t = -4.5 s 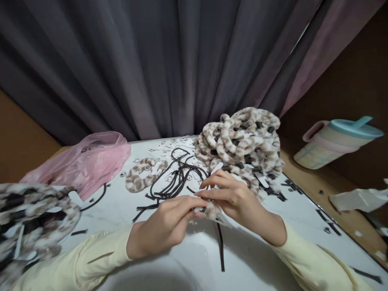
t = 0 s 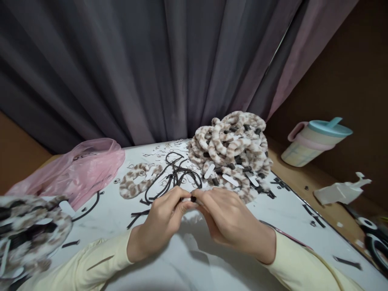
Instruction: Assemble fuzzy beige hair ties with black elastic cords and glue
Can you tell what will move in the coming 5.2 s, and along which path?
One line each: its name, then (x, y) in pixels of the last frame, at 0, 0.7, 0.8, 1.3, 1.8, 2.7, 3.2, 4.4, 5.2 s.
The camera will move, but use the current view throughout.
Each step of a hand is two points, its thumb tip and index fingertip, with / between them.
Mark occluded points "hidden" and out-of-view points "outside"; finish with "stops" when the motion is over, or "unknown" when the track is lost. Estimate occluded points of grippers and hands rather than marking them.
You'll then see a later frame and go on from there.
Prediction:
fuzzy beige spotted hair tie: (190, 202) (191, 198) (191, 197) (192, 195) (196, 189) (208, 205) (198, 191) (198, 188) (203, 181)
black elastic cord: (193, 199) (198, 198) (199, 197) (193, 183) (196, 200) (201, 194) (200, 194) (201, 185) (193, 197)
left hand: (187, 199)/(192, 202) (194, 197)/(200, 203) (194, 196)/(200, 202) (196, 165)/(192, 177) (196, 173)/(195, 183) (205, 181)/(201, 193) (198, 168)/(192, 178) (203, 172)/(197, 182) (193, 177)/(200, 182)
right hand: (204, 206)/(196, 209) (208, 202)/(198, 204) (208, 199)/(198, 201) (200, 190)/(193, 180) (195, 183)/(202, 202) (214, 176)/(210, 185) (218, 175)/(208, 171) (198, 181)/(200, 193) (191, 185)/(191, 193)

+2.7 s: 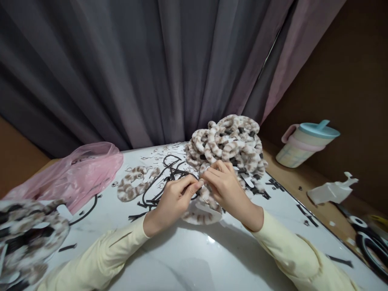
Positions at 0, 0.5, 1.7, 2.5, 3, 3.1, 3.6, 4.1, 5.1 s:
fuzzy beige spotted hair tie: (202, 205) (193, 193) (193, 190) (198, 182) (191, 186) (191, 185) (198, 198) (199, 203) (189, 189)
black elastic cord: (196, 195) (195, 195) (197, 186) (188, 198) (197, 200) (189, 198) (194, 195) (197, 194) (191, 179)
left hand: (199, 182)/(196, 194) (193, 170)/(187, 180) (198, 174)/(193, 183) (189, 179)/(195, 184) (189, 175)/(190, 181) (190, 174)/(190, 176) (197, 179)/(195, 186) (203, 185)/(197, 192) (192, 170)/(184, 176)
right hand: (208, 178)/(205, 186) (212, 176)/(203, 173) (193, 183)/(196, 194) (187, 186)/(187, 194) (190, 190)/(196, 206) (195, 187)/(194, 197) (213, 179)/(199, 181) (215, 182)/(199, 182) (189, 188)/(186, 185)

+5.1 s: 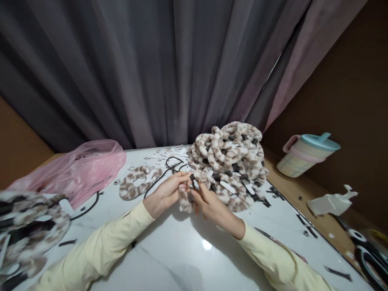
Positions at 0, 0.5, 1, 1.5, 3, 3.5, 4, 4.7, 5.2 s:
fuzzy beige spotted hair tie: (192, 192) (194, 196) (202, 188) (197, 187) (195, 194) (193, 197) (195, 194) (205, 192) (200, 188)
black elastic cord: (194, 182) (200, 185) (199, 185) (191, 197) (196, 185) (198, 185) (199, 182) hidden hidden
left hand: (196, 173)/(187, 178) (203, 177)/(197, 186) (193, 185)/(201, 185) (192, 178)/(196, 180) (194, 170)/(187, 177) (201, 177)/(196, 184) (199, 176)/(196, 183) (198, 182)/(200, 188) (196, 178)/(196, 187)
right hand: (192, 190)/(188, 187) (198, 188)/(198, 202) (195, 190)/(193, 206) (189, 190)/(195, 206) (199, 196)/(196, 189) (196, 189)/(192, 196) (198, 187)/(198, 196) (192, 185)/(201, 205) (191, 188)/(195, 203)

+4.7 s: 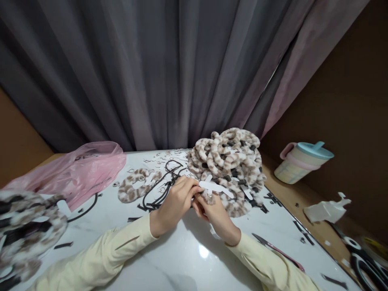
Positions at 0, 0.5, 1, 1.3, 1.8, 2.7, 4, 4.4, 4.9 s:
fuzzy beige spotted hair tie: (204, 196) (199, 192) (195, 196) (195, 198) (198, 197) (210, 204) (183, 213) stops
black elastic cord: hidden hidden (195, 192) (196, 193) (199, 193) hidden (185, 210) stops
left hand: (198, 185)/(200, 192) (196, 182)/(196, 191) (195, 182)/(193, 191) (195, 182)/(197, 192) (197, 185)/(198, 191) (201, 209)/(210, 207) (180, 211)/(184, 210) (180, 212)/(183, 209) (178, 211)/(182, 214)
right hand: (192, 189)/(200, 209) (191, 192)/(195, 206) (199, 181)/(204, 196) (201, 178)/(201, 190) (204, 178)/(205, 190) (200, 191)/(203, 203) (186, 211)/(185, 214) (185, 211)/(184, 213) (184, 213)/(182, 212)

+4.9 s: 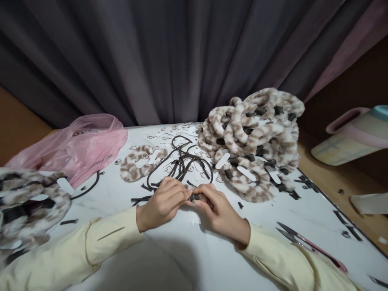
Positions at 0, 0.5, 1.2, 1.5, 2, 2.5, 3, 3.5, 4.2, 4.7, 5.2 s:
fuzzy beige spotted hair tie: (193, 200) (190, 199) (193, 197) (192, 197) (193, 202) (189, 204) (190, 203) (189, 203) stops
right hand: (195, 198)/(191, 197) (195, 201)/(193, 193) (205, 202)/(198, 209) (204, 200)/(191, 197) (206, 203)/(192, 201) (201, 204)/(187, 191) (204, 202)/(191, 197) (203, 201)/(192, 192) (204, 201)/(194, 198) (206, 202)/(192, 198) (206, 200)/(190, 193)

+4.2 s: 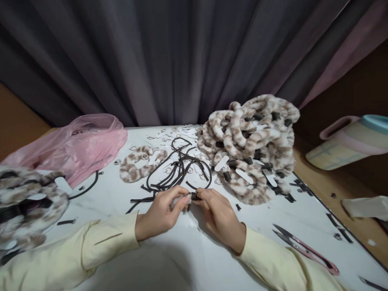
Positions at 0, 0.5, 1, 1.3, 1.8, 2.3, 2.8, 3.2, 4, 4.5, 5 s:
fuzzy beige spotted hair tie: (187, 204) (184, 205) (186, 205) (188, 209) (184, 213) (185, 213) (188, 215) (188, 214) (192, 216) (196, 214) (196, 215)
left hand: (188, 197)/(189, 200) (190, 197)/(189, 202) (191, 195)/(189, 203) (192, 190)/(188, 201) (192, 189)/(185, 199) (191, 188)/(182, 200) (195, 192)/(185, 205) (192, 191)/(183, 202) (194, 198)/(192, 206) (192, 206)/(196, 205) (196, 206)/(200, 201)
right hand: (204, 202)/(193, 199) (205, 203)/(192, 200) (205, 202)/(190, 195) (204, 201)/(191, 192) (193, 205)/(192, 201) (206, 204)/(193, 205) (209, 199)/(199, 203) (207, 200)/(200, 206) (205, 193)/(201, 200) (201, 191)/(199, 197) (202, 189)/(201, 195)

